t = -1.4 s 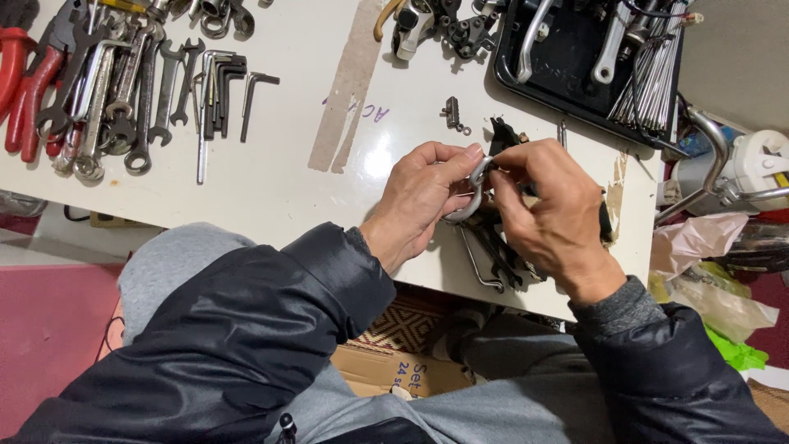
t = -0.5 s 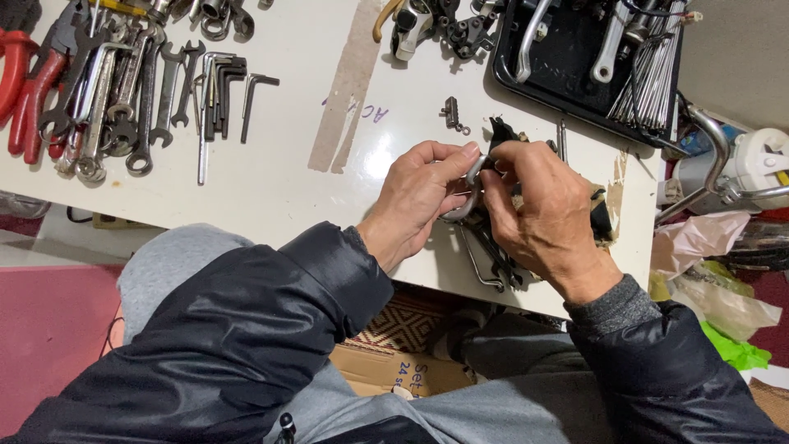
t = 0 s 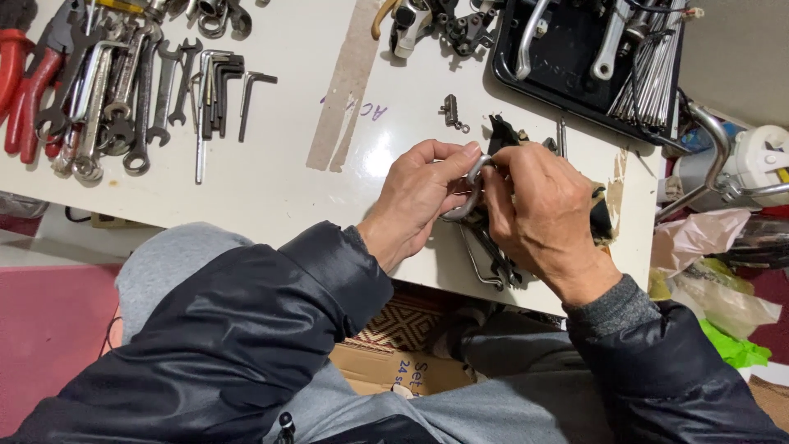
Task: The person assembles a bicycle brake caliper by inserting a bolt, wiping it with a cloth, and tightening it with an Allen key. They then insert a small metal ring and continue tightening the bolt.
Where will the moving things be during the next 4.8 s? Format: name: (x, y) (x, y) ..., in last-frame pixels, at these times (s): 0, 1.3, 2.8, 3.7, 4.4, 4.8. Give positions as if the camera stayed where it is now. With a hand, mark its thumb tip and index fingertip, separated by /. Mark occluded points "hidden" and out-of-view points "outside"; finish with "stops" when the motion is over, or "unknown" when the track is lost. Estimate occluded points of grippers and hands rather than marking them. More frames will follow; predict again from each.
silver bicycle brake caliper: (472, 195) (469, 193) (468, 171) (476, 175) (462, 179) (458, 180)
black and tan cloth: (598, 212) (598, 212) (598, 212) (598, 212) (557, 214) (597, 207)
left hand: (475, 144)/(469, 154) (473, 147)/(469, 156) (439, 130)/(444, 124) (458, 125)/(477, 126) (455, 128)/(472, 134) (460, 130)/(471, 136)
right hand: (490, 164)/(493, 169) (491, 160)/(495, 168) (470, 201)/(467, 205) (476, 204)/(477, 205) (541, 190)/(574, 161) (599, 180)/(606, 185)

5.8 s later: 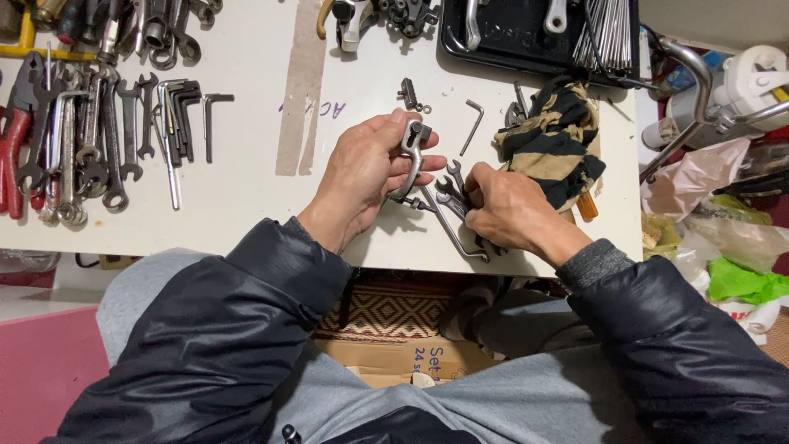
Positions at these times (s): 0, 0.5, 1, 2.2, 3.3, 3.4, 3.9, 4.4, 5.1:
silver bicycle brake caliper: (414, 162) (415, 164) (417, 164) (431, 192) (428, 192) (427, 192) (428, 201) (428, 203) (428, 185)
dark open-end wrench: (466, 203) (494, 186) (492, 185) (483, 170) (475, 179) (475, 179) (477, 181) (472, 184) (444, 184)
left hand: (400, 110)/(420, 121) (403, 112)/(423, 122) (406, 112)/(425, 123) (439, 137)/(456, 152) (433, 138)/(454, 151) (428, 137)/(449, 149) (442, 151)/(456, 176) (444, 159)/(458, 182) (423, 135)/(448, 151)
right hand: (474, 217)/(470, 191) (497, 197)/(492, 183) (488, 197)/(487, 172) (471, 175)/(463, 174) (468, 174)/(465, 172) (466, 175)/(463, 173) (474, 185)/(471, 182) (474, 184)/(473, 185) (459, 166)/(459, 167)

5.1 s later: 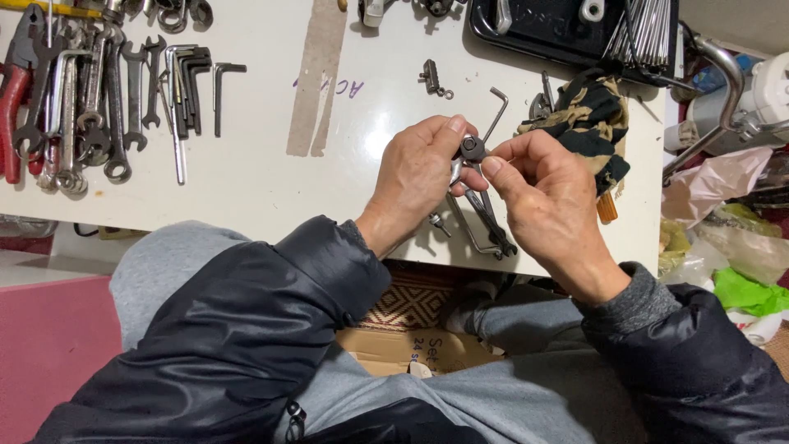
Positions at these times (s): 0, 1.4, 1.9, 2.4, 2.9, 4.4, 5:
silver bicycle brake caliper: (454, 174) (462, 171) (463, 171) (470, 173) (471, 170) (461, 187) (460, 185)
dark open-end wrench: (499, 174) (515, 160) (518, 162) (534, 168) (527, 182) (521, 185) (531, 171)
left hand: (455, 120)/(477, 139) (470, 141)/(474, 125) (468, 156)/(468, 123) (473, 175)/(487, 143) (479, 182)/(496, 151) (478, 198)/(494, 158) (475, 196)/(492, 152)
right hand: (489, 156)/(489, 156) (509, 153)/(505, 155) (513, 156)/(507, 157) (518, 173)/(513, 175) (512, 175)/(509, 185) (505, 178)/(496, 183) (517, 173)/(520, 164)

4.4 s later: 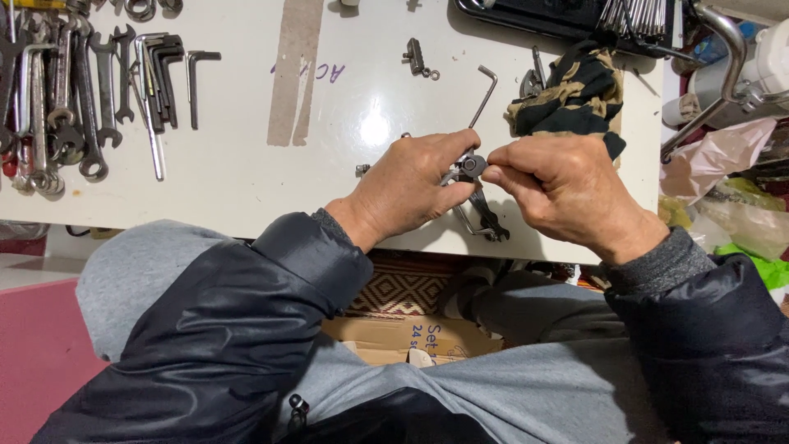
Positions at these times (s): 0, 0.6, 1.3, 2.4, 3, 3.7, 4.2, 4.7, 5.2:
dark open-end wrench: (508, 169) (519, 154) (494, 200) (518, 185) (507, 200) (524, 196) (523, 180) (506, 204) (515, 186)
left hand: (466, 184)/(481, 141) (463, 181)/(478, 135) (458, 173)/(469, 125) (473, 198)/(481, 155) (471, 186)/(487, 149) (475, 183)/(486, 144) (482, 188)/(491, 147) (476, 181)/(487, 142) (479, 182)/(485, 144)
right hand: (491, 162)/(482, 168) (504, 157)/(507, 146) (485, 169)/(474, 198) (499, 182)/(504, 197) (494, 178)/(491, 200) (510, 174)/(508, 200) (506, 170)/(501, 186) (492, 181)/(485, 201) (501, 168)/(497, 187)

